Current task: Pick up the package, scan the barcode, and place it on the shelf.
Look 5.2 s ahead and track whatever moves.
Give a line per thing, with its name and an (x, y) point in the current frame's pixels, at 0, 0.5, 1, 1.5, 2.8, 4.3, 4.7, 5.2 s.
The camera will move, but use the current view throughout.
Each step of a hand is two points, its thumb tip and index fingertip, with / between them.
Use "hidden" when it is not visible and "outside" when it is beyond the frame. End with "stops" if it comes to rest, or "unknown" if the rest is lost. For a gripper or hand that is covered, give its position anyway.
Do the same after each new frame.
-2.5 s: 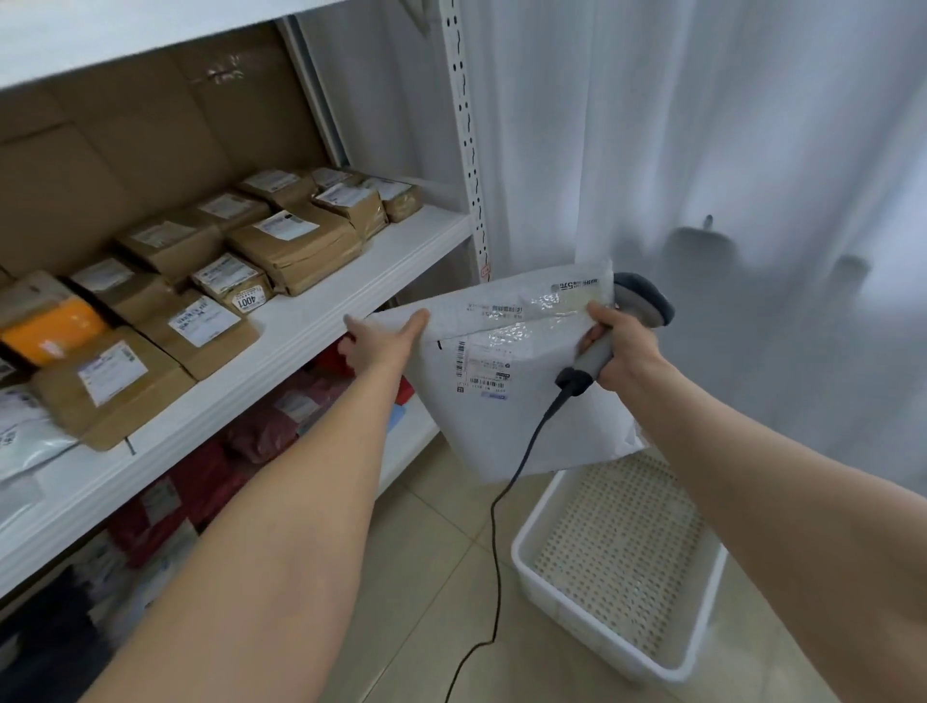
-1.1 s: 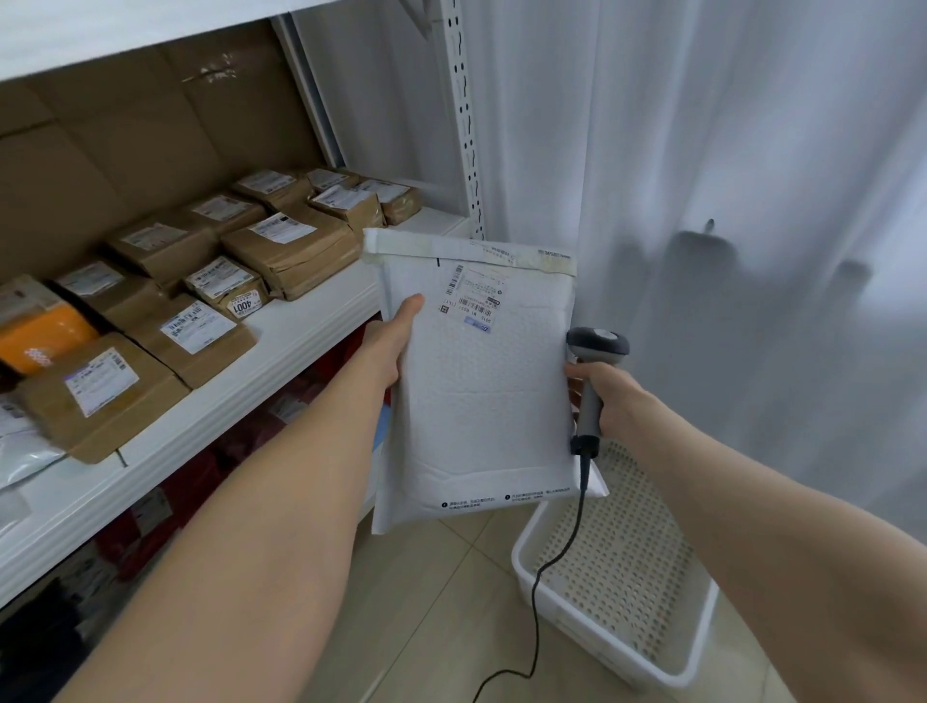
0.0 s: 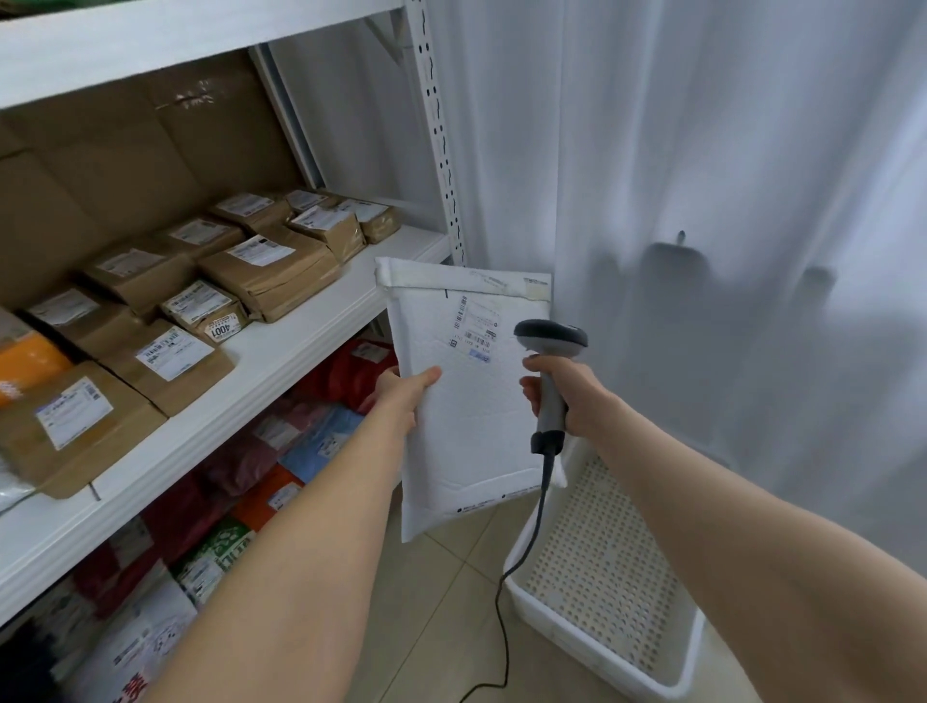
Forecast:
white padded mailer envelope: (471, 394) (476, 399) (471, 400) (467, 399) (455, 423) (344, 544) (305, 474) (350, 401)
gray corded barcode scanner: (550, 377) (539, 373) (540, 367) (534, 365) (521, 386) (473, 504) (427, 453) (408, 423)
left hand: (444, 373)/(427, 374) (444, 372)/(427, 378) (442, 370)/(425, 378) (435, 372)/(419, 378) (419, 381)/(407, 394) (317, 567)/(322, 575) (310, 510)/(310, 513) (344, 440)/(338, 442)
right hand: (522, 370)/(526, 368) (511, 365)/(511, 364) (515, 361)/(518, 357) (506, 359)/(511, 359) (493, 378)/(496, 376) (451, 518)/(460, 505) (403, 461)/(417, 454) (389, 428)/(395, 422)

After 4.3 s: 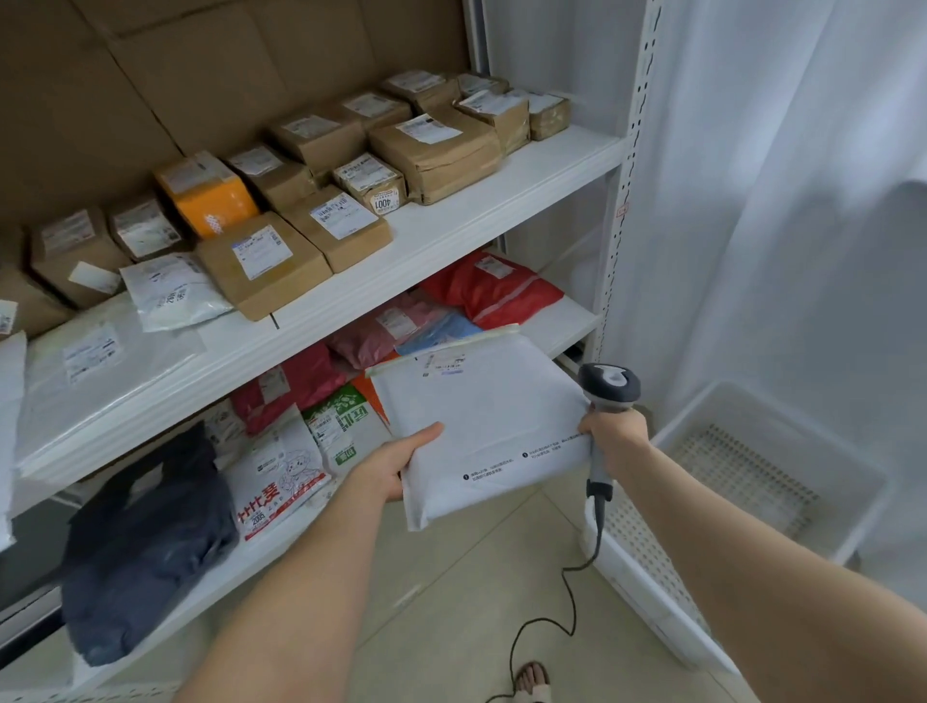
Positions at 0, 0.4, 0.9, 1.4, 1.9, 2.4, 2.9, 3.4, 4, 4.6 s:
white padded mailer envelope: (481, 420) (444, 350) (487, 296) (455, 302) (442, 304) (453, 300) (459, 299) (458, 292) (470, 288) (470, 288)
gray corded barcode scanner: (605, 423) (559, 365) (535, 336) (507, 320) (495, 328) (496, 328) (494, 329) (499, 328) (517, 328) (538, 324)
left hand: (448, 436)/(451, 444) (439, 389)/(436, 393) (469, 338)/(462, 340) (436, 322)/(424, 330) (426, 329)/(407, 336) (431, 330)/(414, 318) (435, 328)/(420, 315) (467, 338)/(459, 313) (490, 328)/(491, 335) (528, 350)/(524, 348)
right hand: (580, 430)/(590, 422) (534, 367)/(547, 365) (516, 337)/(522, 333) (492, 319)/(497, 319) (480, 322)/(484, 325) (482, 325)/(487, 326) (480, 325)/(485, 325) (484, 324)/(489, 326) (505, 326)/(508, 326) (524, 331)/(530, 338)

